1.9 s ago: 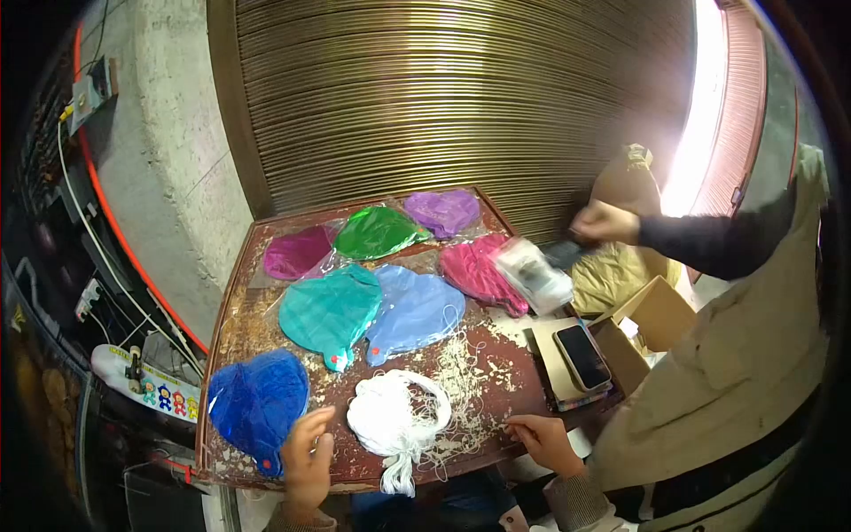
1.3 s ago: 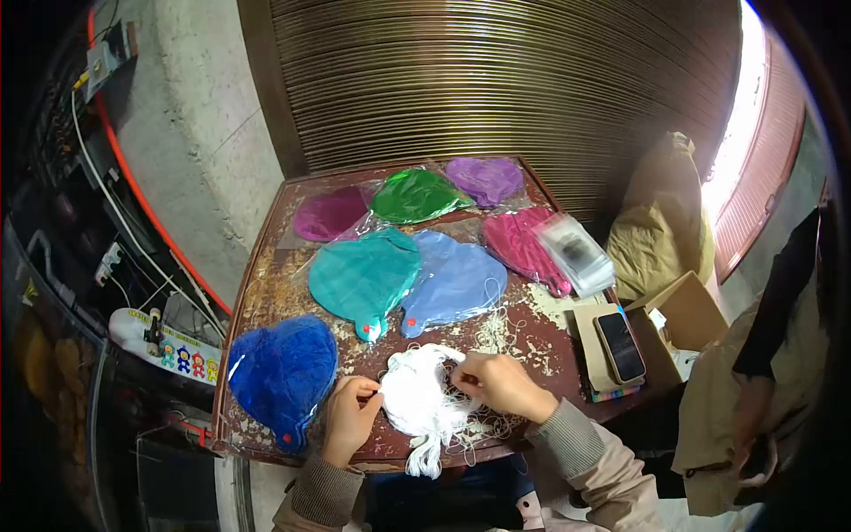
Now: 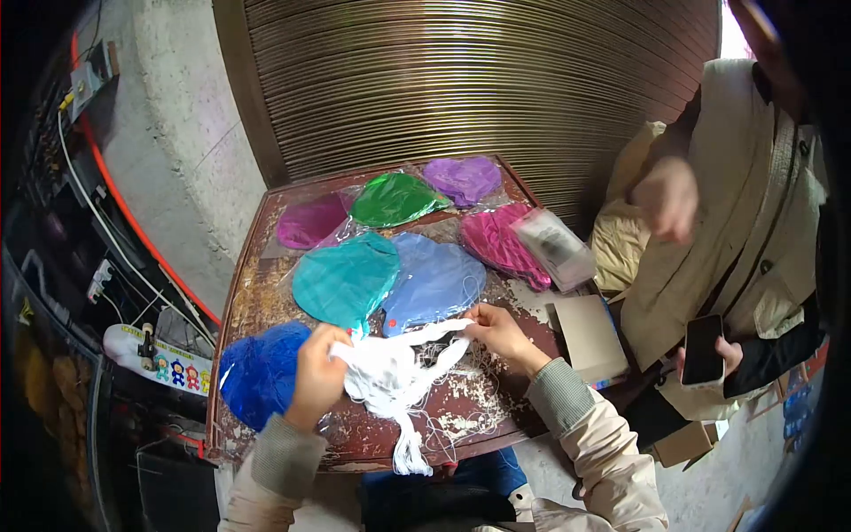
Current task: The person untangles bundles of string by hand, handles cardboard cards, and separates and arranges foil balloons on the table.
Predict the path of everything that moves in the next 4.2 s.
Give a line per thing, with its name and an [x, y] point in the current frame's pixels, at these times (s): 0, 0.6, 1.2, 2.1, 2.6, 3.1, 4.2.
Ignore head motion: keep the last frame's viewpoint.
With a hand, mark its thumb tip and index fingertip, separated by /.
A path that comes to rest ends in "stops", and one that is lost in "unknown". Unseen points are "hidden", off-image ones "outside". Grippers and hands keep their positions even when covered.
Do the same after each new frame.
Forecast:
bundle of white string: [394, 375] [370, 337] [374, 342] [390, 375] [397, 376] [404, 382] [412, 392]
loose strand of white string: hidden hidden hidden hidden hidden [489, 369] [477, 398]
left hand: [340, 358]/[352, 350] [324, 298]/[330, 292] [330, 310]/[330, 309] [330, 396]/[344, 395] [361, 405]/[374, 385] [382, 420]/[388, 410] [427, 398]/[425, 368]
right hand: [467, 332]/[465, 328] [437, 339]/[435, 318] [462, 309]/[453, 308] [421, 298]/[412, 297] [424, 394]/[435, 388] [518, 350]/[519, 354] [456, 391]/[459, 380]

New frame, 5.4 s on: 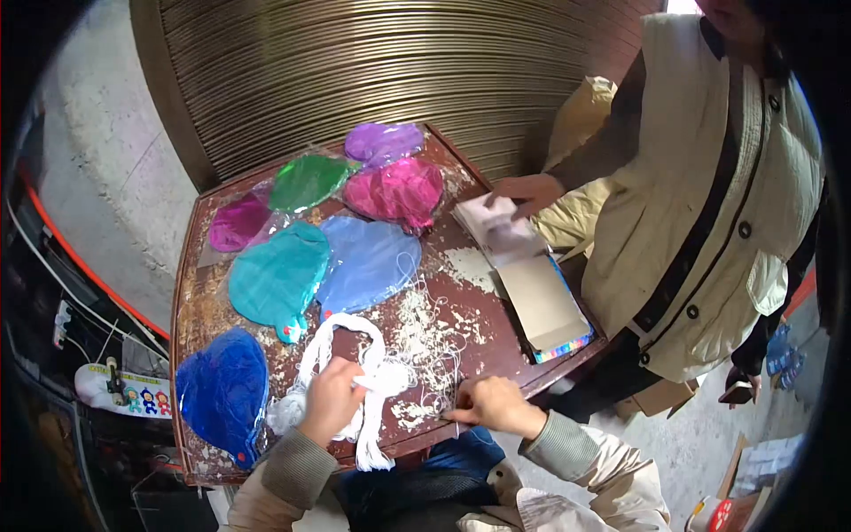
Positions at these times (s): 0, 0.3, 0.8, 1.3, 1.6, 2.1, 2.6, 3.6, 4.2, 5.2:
bundle of white string: [356, 388] [347, 391] [335, 392] stops
loose strand of white string: [441, 386] [441, 365] [441, 367] [453, 371] [448, 373] [429, 386] [433, 384] [435, 396] [448, 387] [466, 383]
left hand: [361, 388]/[359, 377] [328, 383]/[334, 368] [419, 392]/[424, 372] [456, 395]/[458, 381] [448, 397]/[452, 392] [417, 391]/[421, 387] [417, 394]/[421, 388] [412, 383]/[412, 375] [417, 370]/[416, 359] [406, 376]/[406, 364]
right hand: [454, 412]/[472, 406] [473, 362]/[474, 365] [452, 358]/[450, 365] [462, 393]/[461, 394] [460, 397]/[460, 397] [466, 473]/[463, 464] outside/[441, 524] [495, 441]/[492, 435] [510, 424]/[506, 423] [616, 388]/[620, 384]

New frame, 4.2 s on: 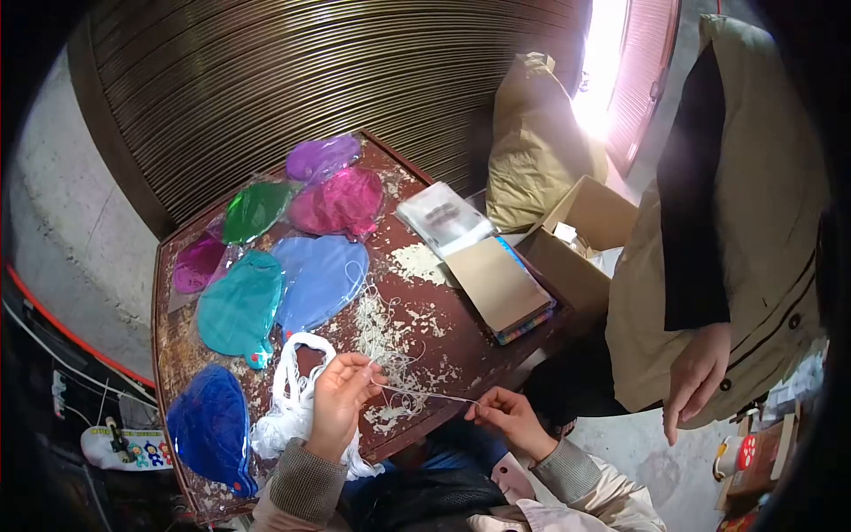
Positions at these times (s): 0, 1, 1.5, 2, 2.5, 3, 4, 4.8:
bundle of white string: [295, 402] [295, 402] [295, 402] [314, 400] [304, 411] [287, 413] [241, 387] [103, 343]
loose strand of white string: [406, 383] [419, 377] [430, 377] [427, 362] [423, 377] [405, 392] hidden hidden
left hand: [369, 371]/[367, 360] [367, 380]/[365, 367] [365, 374]/[366, 362] [335, 382]/[328, 371] [309, 410]/[304, 401] [302, 420]/[291, 407] [270, 351]/[280, 347] [25, 273]/[30, 299]
right hand: [480, 411]/[476, 410] [578, 356]/[582, 351] [666, 338]/[667, 341] [702, 260]/[698, 251] [716, 223]/[713, 213] [676, 213]/[676, 209] [257, 318]/[254, 315] [315, 90]/[346, 108]

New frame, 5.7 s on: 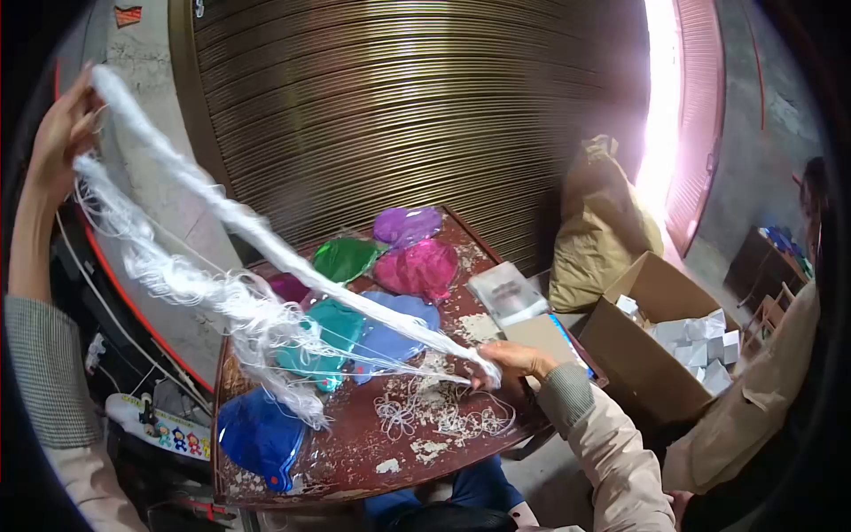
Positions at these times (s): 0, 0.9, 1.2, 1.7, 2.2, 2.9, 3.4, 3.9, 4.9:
bundle of white string: [246, 293] [394, 336] [419, 338] [379, 357] [387, 357] [415, 380] [382, 363] [390, 413] [438, 380]
left hand: [87, 73]/[100, 93] [378, 365]/[354, 308] [405, 405]/[402, 397] [305, 419]/[301, 415] [298, 419]/[302, 413] [380, 424]/[363, 368] [325, 412]/[337, 419] [323, 443]/[325, 446] [426, 370]/[424, 362]
right hand: [477, 349]/[479, 370] [370, 186]/[369, 210] [424, 166]/[432, 188] [515, 231]/[519, 234] [503, 223]/[510, 228] [448, 244]/[459, 252] [449, 263]/[453, 274] [459, 357]/[455, 351] [433, 289]/[431, 300]

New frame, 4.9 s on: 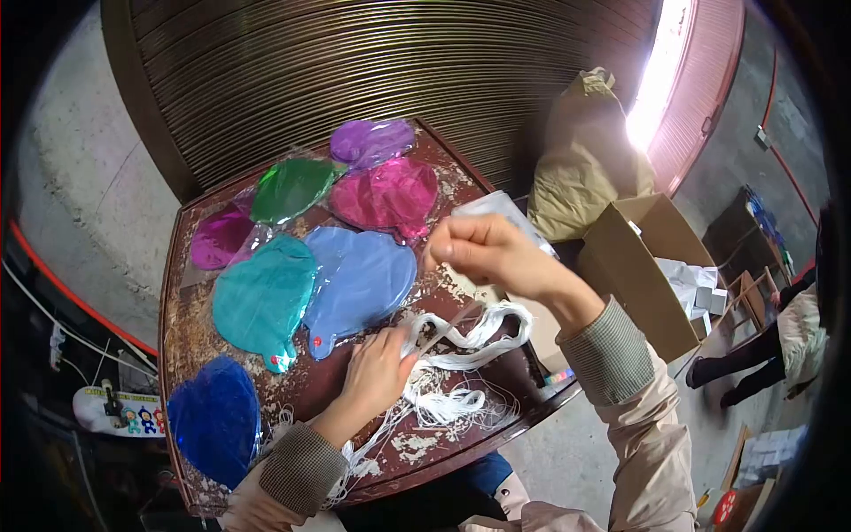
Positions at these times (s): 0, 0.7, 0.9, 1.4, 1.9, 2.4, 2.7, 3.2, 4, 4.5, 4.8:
bundle of white string: [428, 366] [368, 403] [365, 409] [382, 416] [367, 420] [296, 439] [305, 442] [354, 406] [313, 443] [323, 409] [341, 407]
left hand: [412, 353]/[407, 339] [314, 370]/[322, 368] [331, 408]/[320, 401] [297, 439]/[287, 441] [277, 426]/[279, 428] [273, 409]/[286, 424] [289, 416]/[302, 410] [324, 454]/[313, 428] [263, 452]/[277, 434] [254, 482]/[255, 461] [266, 492]/[263, 470]
right hand: [435, 254]/[432, 273] [562, 88]/[545, 93] [584, 43]/[560, 33] outside [719, 55]/[704, 39] [351, 379]/[336, 358] [316, 405]/[298, 392] [345, 294]/[346, 310] [309, 431]/[297, 417] [373, 314]/[384, 328] [352, 341]/[344, 331]

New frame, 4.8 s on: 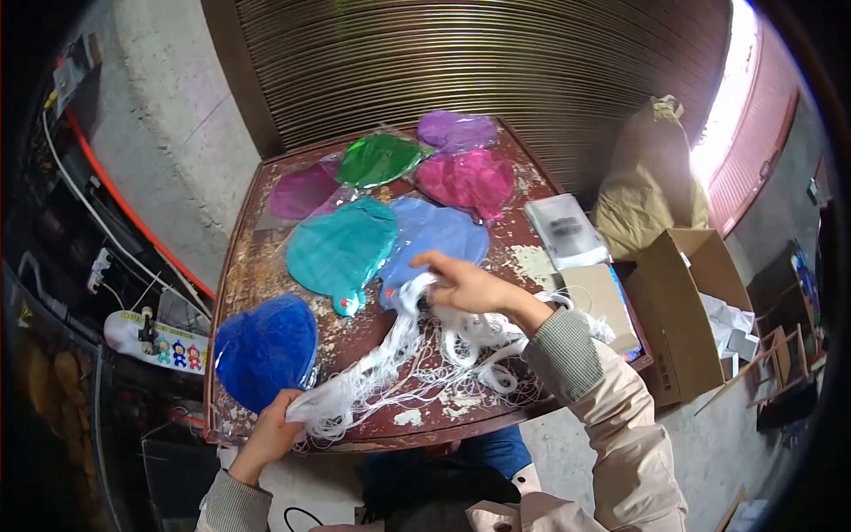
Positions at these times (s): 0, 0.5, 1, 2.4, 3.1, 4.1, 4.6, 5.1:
bundle of white string: [406, 348] [425, 343] [398, 327] [456, 347] [477, 345] [531, 328] [466, 339] [442, 338]
left hand: [303, 424]/[307, 402] [387, 331]/[368, 305] [350, 259]/[359, 253] [441, 381]/[444, 369] [459, 361]/[454, 330] [519, 350]/[516, 312] [333, 210]/[338, 242] [126, 89]/[130, 114]
right hand: [432, 288]/[425, 279] [466, 382]/[464, 375] [495, 372]/[492, 368] [513, 334]/[509, 330] [523, 353]/[519, 342] [586, 291]/[579, 283] [537, 347]/[535, 344] [521, 357]/[514, 353]

